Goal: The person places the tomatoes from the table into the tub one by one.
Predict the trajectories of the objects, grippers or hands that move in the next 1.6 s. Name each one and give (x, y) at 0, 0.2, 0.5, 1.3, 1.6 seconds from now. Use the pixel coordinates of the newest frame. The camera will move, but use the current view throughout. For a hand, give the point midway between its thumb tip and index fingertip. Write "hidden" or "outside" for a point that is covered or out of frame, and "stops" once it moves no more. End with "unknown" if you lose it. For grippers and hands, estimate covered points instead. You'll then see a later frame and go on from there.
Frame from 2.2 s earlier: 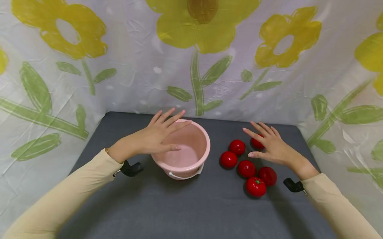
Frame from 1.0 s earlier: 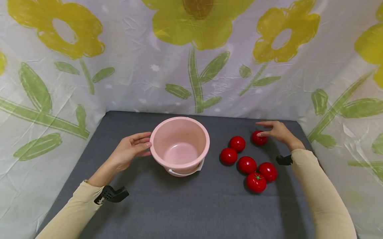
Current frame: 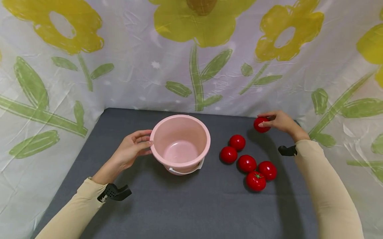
red tomato: (262, 124) (260, 122) (253, 114) (225, 109) (212, 109)
right hand: (254, 121) (252, 117) (246, 111) (217, 105) (205, 106)

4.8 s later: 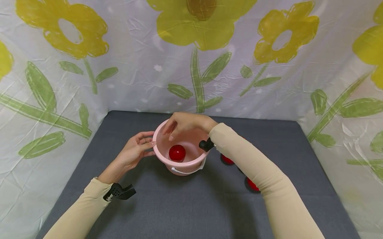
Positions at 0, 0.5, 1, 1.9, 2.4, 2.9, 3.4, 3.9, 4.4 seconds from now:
red tomato: (238, 144) (238, 144) (238, 144) (238, 144) (238, 144) (237, 144) (237, 144) (237, 143) (238, 135)
right hand: (163, 137) (170, 127) (187, 118) (220, 119) (231, 131) (231, 138) (232, 141) (233, 139) (234, 131)

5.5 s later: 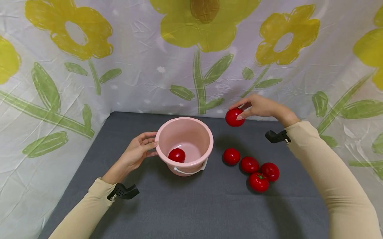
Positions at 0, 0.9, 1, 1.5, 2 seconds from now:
red tomato: (235, 118) (214, 110) (211, 111) (195, 117) (186, 124)
right hand: (230, 114) (208, 107) (205, 108) (188, 114) (177, 120)

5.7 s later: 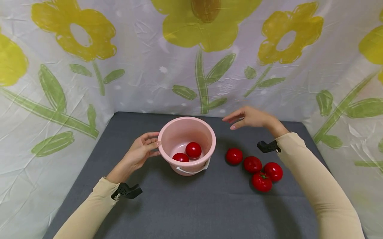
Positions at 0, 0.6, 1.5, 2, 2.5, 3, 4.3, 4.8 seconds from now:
red tomato: (234, 157) (234, 157) (234, 156) (234, 147) (232, 134) (225, 124) (193, 125) (184, 130)
right hand: (223, 125) (228, 143) (227, 153) (228, 144) (226, 129) (218, 120) (185, 121) (177, 125)

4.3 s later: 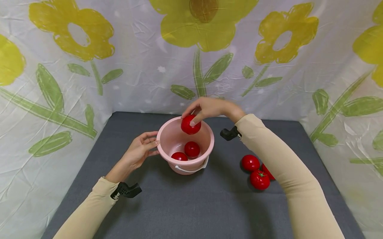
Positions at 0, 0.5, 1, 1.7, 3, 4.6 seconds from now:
red tomato: (191, 124) (183, 129) (180, 132) (178, 139) (178, 148) (178, 148)
right hand: (183, 121) (176, 125) (172, 128) (170, 136) (180, 121) (230, 138)

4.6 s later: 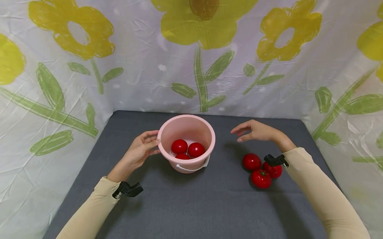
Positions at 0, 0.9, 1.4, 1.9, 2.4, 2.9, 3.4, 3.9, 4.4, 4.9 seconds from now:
red tomato: (251, 162) (251, 162) (250, 161) (250, 158) (249, 148) (244, 137) (235, 129) (222, 123) (205, 121) (192, 122)
right hand: (231, 137) (241, 155) (242, 159) (242, 155) (241, 144) (237, 135) (227, 126) (213, 121) (197, 120) (183, 120)

